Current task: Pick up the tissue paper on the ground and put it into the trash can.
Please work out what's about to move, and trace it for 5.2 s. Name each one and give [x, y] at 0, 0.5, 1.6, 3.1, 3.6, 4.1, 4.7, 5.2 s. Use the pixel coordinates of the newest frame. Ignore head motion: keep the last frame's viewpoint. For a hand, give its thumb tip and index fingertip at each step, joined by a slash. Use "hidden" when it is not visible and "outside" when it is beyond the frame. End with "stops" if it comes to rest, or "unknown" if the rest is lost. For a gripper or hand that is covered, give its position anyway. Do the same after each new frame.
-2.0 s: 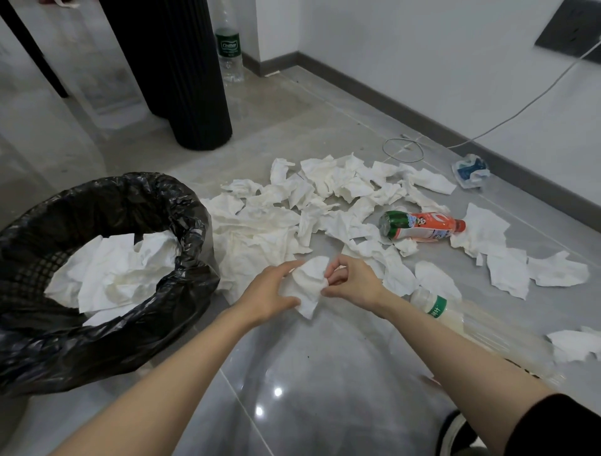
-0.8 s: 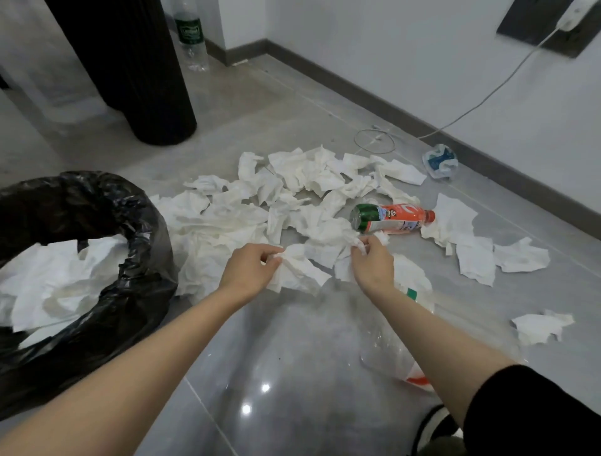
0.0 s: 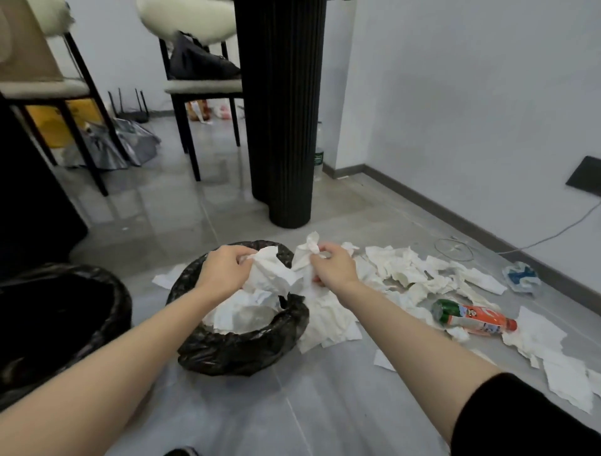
white tissue: [270, 269] [230, 297] hidden hidden hidden hidden hidden hidden
white tissue: [306, 254] [243, 301] hidden hidden hidden hidden hidden hidden
white tissue: hidden hidden hidden [327, 321] [327, 325] [348, 347] [352, 353] [356, 308]
small flat white tissue: [384, 360] [384, 360] [384, 360] [384, 360] [375, 354] [384, 358] [386, 361] [396, 319]
left hand: [249, 254]/[260, 250] [215, 294]/[222, 277] [260, 271]/[265, 247] [330, 348]/[324, 335] [322, 346]/[319, 330] [346, 359]/[355, 333] [330, 349]/[339, 338] [337, 319]/[335, 329]
right hand: [316, 257]/[311, 253] [258, 300]/[248, 294] [303, 274]/[297, 277] [373, 367]/[375, 349] [378, 374]/[375, 357] [389, 376]/[391, 362] [394, 388]/[388, 378] [395, 332]/[392, 328]

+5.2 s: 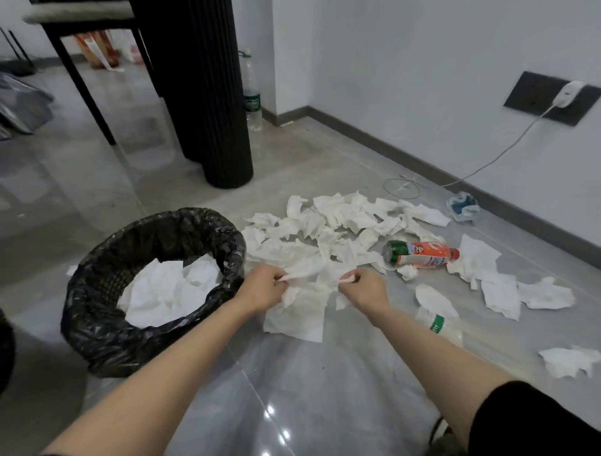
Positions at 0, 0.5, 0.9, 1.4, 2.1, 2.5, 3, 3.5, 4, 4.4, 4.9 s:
white tissue: [300, 268] [183, 226] [152, 254] [160, 277] hidden hidden hidden hidden hidden hidden hidden
small flat white tissue: [336, 277] [209, 231] [154, 258] [169, 275] hidden hidden hidden hidden hidden hidden hidden
white tissue: [299, 320] [299, 320] [299, 320] [299, 320] [299, 320] [299, 320] [299, 320] [301, 326] [303, 323] [309, 309] [277, 329]
left hand: [280, 284]/[277, 296] [148, 251]/[154, 268] [136, 282]/[148, 265] [154, 298]/[160, 287] [186, 256]/[197, 230] [266, 236]/[276, 216] [283, 287]/[289, 270] [274, 322]/[281, 308] [279, 319]/[282, 295] [308, 318]/[306, 305] [260, 326]/[259, 337]
right hand: [343, 286]/[340, 281] [241, 236]/[233, 237] [187, 267]/[189, 254] [188, 300]/[186, 291] [263, 240]/[245, 234] [330, 260]/[313, 250] [338, 301]/[324, 288] [319, 320]/[323, 303] [323, 310]/[324, 315] [316, 307]/[312, 304] [311, 317]/[303, 299]

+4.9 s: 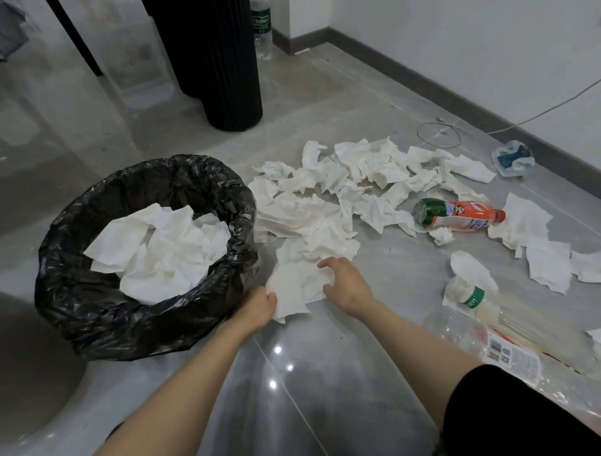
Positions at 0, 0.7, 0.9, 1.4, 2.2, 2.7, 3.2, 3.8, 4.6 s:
white tissue: [289, 291] [289, 307] [287, 309] [294, 307] [273, 222] [177, 221] [175, 227] hidden hidden
crumpled white tissue: [319, 266] [314, 291] [320, 287] [333, 268] [325, 246] [206, 251] [187, 247] hidden hidden
left hand: [272, 292]/[271, 304] [272, 311]/[265, 315] [268, 314]/[262, 318] [280, 310]/[298, 302] [222, 220]/[245, 209] [117, 237]/[145, 223] [120, 222]/[121, 196] [263, 226]/[274, 195] [309, 294]/[305, 280]
right hand: [330, 285]/[321, 264] [309, 308]/[311, 279] [316, 315]/[309, 279] [352, 272]/[350, 272] [344, 204]/[334, 199] [222, 168]/[219, 191] [198, 210]/[188, 188] [338, 234]/[328, 216] [363, 307]/[358, 292]

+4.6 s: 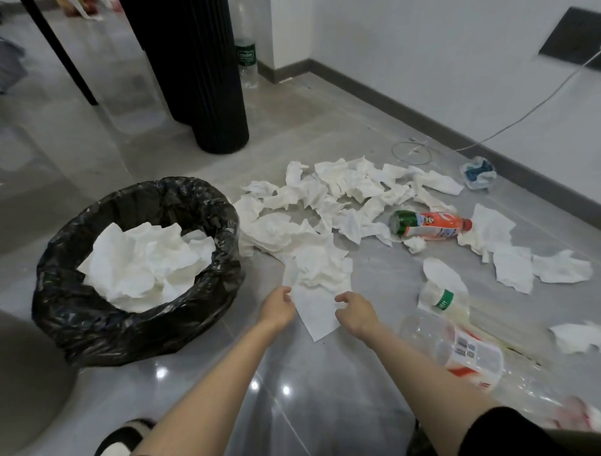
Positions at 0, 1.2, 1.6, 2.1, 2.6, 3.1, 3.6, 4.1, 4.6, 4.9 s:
flat white tissue sheet: [316, 313] [289, 310] [286, 325] [288, 337] [284, 277] [169, 204] [121, 233] [131, 244] [133, 231] [133, 231]
white tissue: [324, 270] [324, 270] [321, 282] [315, 286] [313, 237] [205, 200] [131, 229] [140, 233] [186, 254] hidden
left hand: [292, 303]/[289, 290] [259, 308]/[261, 311] [259, 325]/[259, 317] [273, 332]/[276, 328] [249, 278]/[282, 266] [149, 187]/[165, 226] [108, 241]/[119, 240] [117, 239]/[126, 251] [144, 220]/[146, 197] [222, 207]/[228, 184]
right hand: [342, 313]/[338, 299] [321, 299]/[314, 280] [323, 301]/[314, 285] [335, 295]/[322, 296] [327, 230]/[321, 240] [235, 209]/[211, 184] [157, 228]/[148, 213] [161, 220]/[155, 216] [219, 220]/[214, 207] [297, 233]/[291, 218]

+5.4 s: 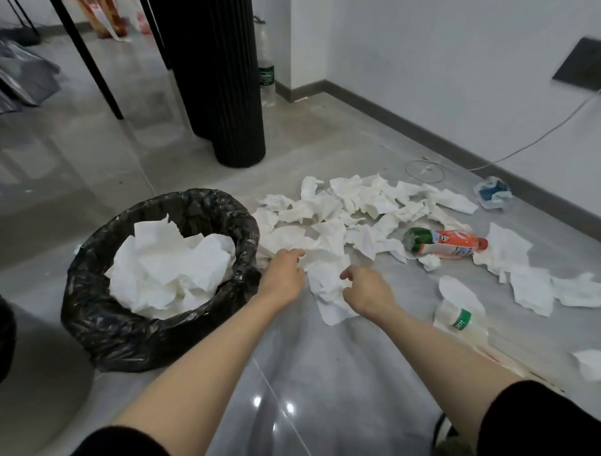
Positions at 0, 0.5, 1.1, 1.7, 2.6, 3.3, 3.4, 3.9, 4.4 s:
white tissue: [326, 277] [335, 282] [331, 280] [306, 290] [313, 280] [158, 212] [157, 222] [179, 273] [186, 291]
white tissue: [334, 310] [334, 310] [334, 310] [324, 314] [344, 258] [200, 206] [185, 216] [196, 274] [206, 290]
left hand: [300, 265]/[302, 249] [324, 299]/[324, 284] [319, 282]/[314, 283] [292, 289]/[300, 288] [294, 286]/[308, 276] [129, 216]/[143, 197] [139, 230]/[165, 222] [171, 281]/[183, 259] [186, 287]/[189, 266]
right hand: [352, 289]/[343, 275] [352, 306]/[365, 285] [334, 295]/[336, 289] [321, 303]/[325, 285] [354, 266]/[343, 260] [206, 222]/[203, 209] [182, 237]/[191, 220] [190, 280]/[196, 268] [218, 301]/[214, 291]

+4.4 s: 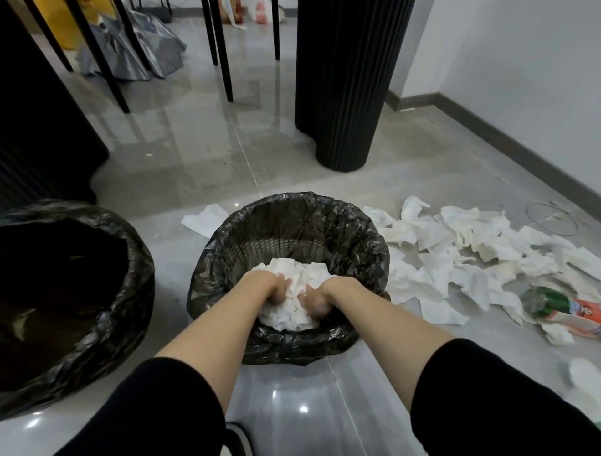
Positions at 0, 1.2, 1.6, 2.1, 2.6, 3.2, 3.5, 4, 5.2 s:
white tissue: hidden [470, 318] [470, 318] [470, 318] [455, 295] [458, 306] [441, 306] [424, 325] [450, 250]
white tissue: hidden hidden hidden hidden hidden [448, 271] [448, 271] [443, 309] [469, 231]
left hand: [289, 289]/[290, 266] [450, 263]/[455, 243] [435, 294]/[434, 270] [410, 295]/[405, 280] [427, 317]/[423, 263] [429, 301]/[426, 299] [411, 295]/[407, 301] [390, 318]/[393, 322] [388, 253]/[411, 252]
right hand: [317, 312]/[307, 297] [502, 286]/[475, 258] [484, 317]/[464, 295] [438, 308]/[421, 292] [437, 305]/[444, 292] [443, 310]/[442, 299] [453, 320]/[443, 301] [438, 337]/[434, 327] [470, 240]/[460, 228]

